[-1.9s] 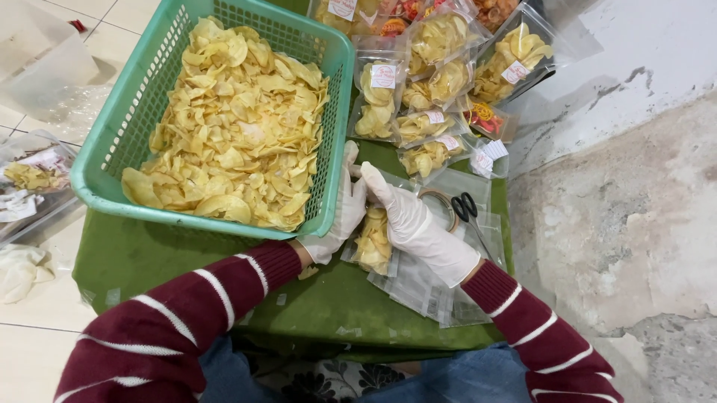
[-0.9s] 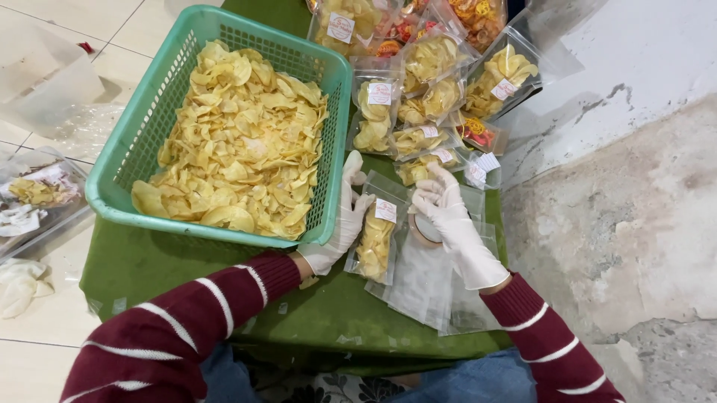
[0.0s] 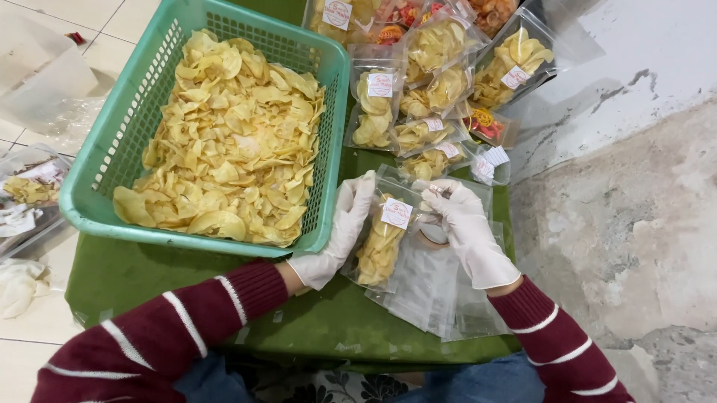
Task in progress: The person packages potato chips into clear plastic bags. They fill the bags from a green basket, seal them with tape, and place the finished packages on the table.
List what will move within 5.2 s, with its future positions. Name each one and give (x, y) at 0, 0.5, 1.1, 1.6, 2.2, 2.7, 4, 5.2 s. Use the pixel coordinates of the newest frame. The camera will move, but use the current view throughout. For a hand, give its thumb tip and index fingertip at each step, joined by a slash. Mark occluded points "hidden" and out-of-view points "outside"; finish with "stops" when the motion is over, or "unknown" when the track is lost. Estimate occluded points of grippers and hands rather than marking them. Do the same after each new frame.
labeled clear bag of potato chips: (384, 236) (384, 241) (381, 237) (384, 235) (384, 237) (383, 237) (453, 142) (453, 142)
clear plastic zip bag: hidden hidden hidden hidden (461, 170) (396, 189) hidden hidden
left hand: (374, 185)/(374, 190) (393, 205)/(391, 218) (390, 199)/(392, 207) (387, 193)/(390, 212) (382, 193)/(377, 211) (378, 194)/(376, 209) (356, 172)/(365, 182) (364, 180)/(368, 187)
right hand: (423, 192)/(427, 185) (421, 191)/(425, 184) (394, 210)/(395, 205) (396, 209)/(397, 207) (394, 207)/(397, 204) (393, 207)/(396, 203) (456, 161)/(451, 158) (408, 238)/(414, 201)

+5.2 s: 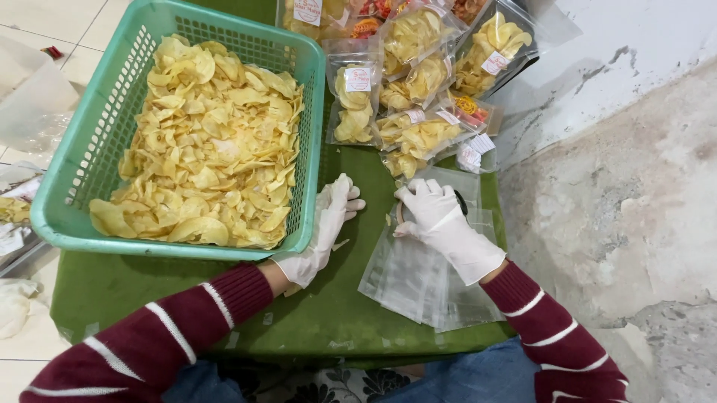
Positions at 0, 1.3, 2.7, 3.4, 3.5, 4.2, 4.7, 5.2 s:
left hand: (344, 178)/(351, 185) (418, 234)/(412, 175) (414, 232)/(407, 177) (417, 238)/(395, 166) (417, 242)/(396, 171) (409, 234)/(396, 169) (418, 233)/(401, 171) (413, 234)/(394, 167)
right hand: (396, 233)/(400, 196) (510, 161)/(515, 182) (401, 218)/(406, 215) (400, 213)/(405, 208) (398, 212)/(405, 208) (395, 218)/(401, 208) stops

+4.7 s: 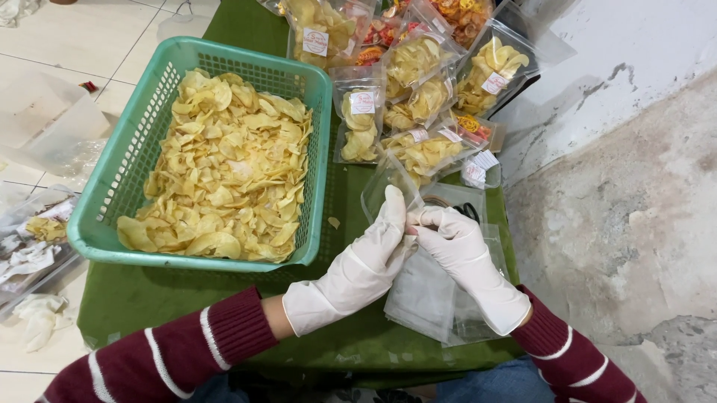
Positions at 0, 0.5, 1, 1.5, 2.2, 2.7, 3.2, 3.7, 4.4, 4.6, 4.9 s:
clear plastic zip bag: (391, 194) (388, 194) (389, 195) (390, 190) (419, 205) (422, 213) (420, 212) (406, 214) stops
left hand: (419, 245)/(401, 186) (413, 245)/(393, 182) (414, 248)/(396, 185) (419, 243)/(404, 181) (423, 238)/(418, 191) (418, 206)/(405, 227) (412, 209)/(402, 228) (407, 234)/(407, 239) (399, 243)/(396, 248) stops
right hand: (398, 230)/(406, 222) (400, 231)/(406, 224) (399, 230)/(404, 223) (407, 226)/(412, 221) (402, 231)/(414, 216) (410, 238)/(430, 184) (410, 241)/(426, 186) (388, 259)/(411, 201) (416, 247)/(407, 201) (414, 243)/(404, 202) (415, 243)/(406, 207)

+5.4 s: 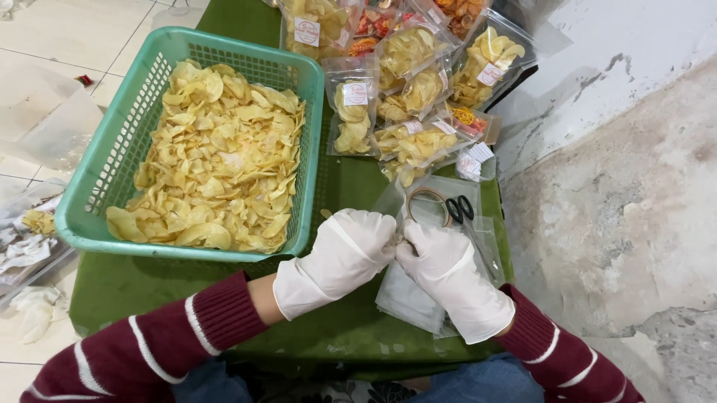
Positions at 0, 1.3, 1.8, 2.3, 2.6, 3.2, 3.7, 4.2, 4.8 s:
clear plastic zip bag: (394, 206) (363, 197) (409, 187) (400, 186) (370, 199) (397, 216) (399, 239) (391, 248) (369, 236)
left hand: (382, 241)/(373, 245) (399, 258)/(399, 256) (368, 206)/(372, 222) (434, 272)/(421, 225) (407, 243)/(432, 226) (400, 246)/(401, 170) (396, 272)/(418, 206) (388, 309)/(427, 208) (384, 290)/(412, 209)
right hand: (408, 240)/(414, 244) (396, 232)/(393, 203) (414, 218)/(421, 173) (411, 218)/(418, 166) (418, 241)/(412, 202) (407, 251)/(398, 240) (381, 254)/(361, 228) (374, 274)/(368, 254) (363, 300)/(373, 268)

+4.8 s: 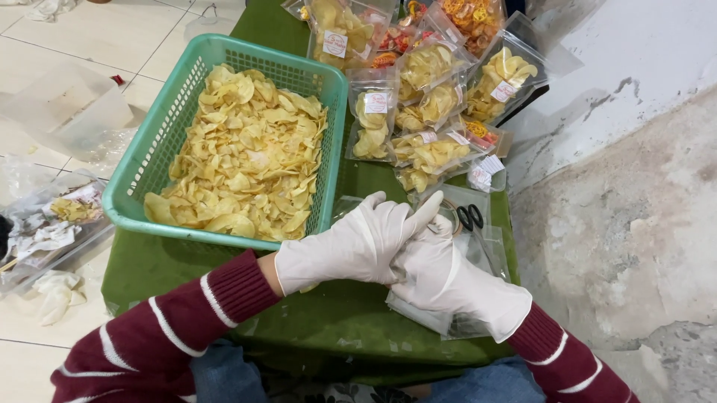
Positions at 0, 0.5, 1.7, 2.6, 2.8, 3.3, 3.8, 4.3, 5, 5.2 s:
clear plastic zip bag: (387, 233) (385, 211) (387, 227) (440, 118) (430, 136) (410, 136) (401, 136) (406, 135) (415, 155) (406, 160)
left hand: (398, 285)/(428, 210) (405, 249)/(419, 186) (401, 277)/(423, 220) (442, 116)/(437, 88) (434, 136)/(423, 105) (434, 86)/(397, 71) (414, 75)/(385, 70) (431, 81)/(401, 71) (465, 179)/(444, 98) (419, 137)/(420, 40)
right hand: (378, 293)/(389, 263) (395, 248)/(390, 236) (383, 290)/(393, 254) (445, 98)/(465, 73) (438, 110)/(460, 89) (378, 203)/(414, 104) (376, 205)/(398, 107) (375, 205)/(381, 127) (422, 179)/(435, 108) (411, 164)/(429, 118)

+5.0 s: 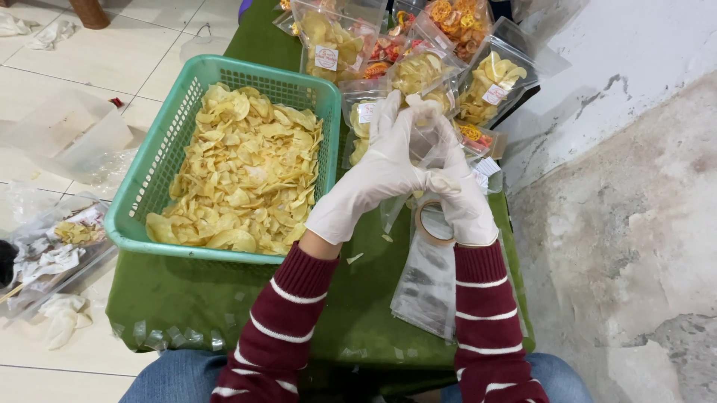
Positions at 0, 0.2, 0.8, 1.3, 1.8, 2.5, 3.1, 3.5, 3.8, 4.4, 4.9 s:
clear plastic zip bag: (409, 162) (401, 167) (384, 160) (388, 165) (374, 172) (381, 176) (381, 175) (414, 154) stops
handful of potato chips: hidden hidden hidden (286, 147) (368, 85) (398, 119) (375, 189) (407, 174) stops
left hand: (459, 183)/(434, 105) (412, 144)/(407, 51) (280, 219)/(300, 161) (288, 164)/(301, 138) (381, 110)/(369, 89) (405, 140)/(396, 116) (396, 143)/(391, 136) (362, 164)/(361, 156) (352, 180)/(358, 184) (358, 211)/(362, 208) (352, 218)/(351, 221)
right hand: (416, 185)/(426, 115) (406, 171)/(421, 125) (374, 171)/(386, 114) (375, 170)/(391, 116) (364, 181)/(373, 131) (362, 180)/(381, 135) (370, 173)/(387, 122) (410, 141)/(441, 98) (402, 151)/(435, 95) stops

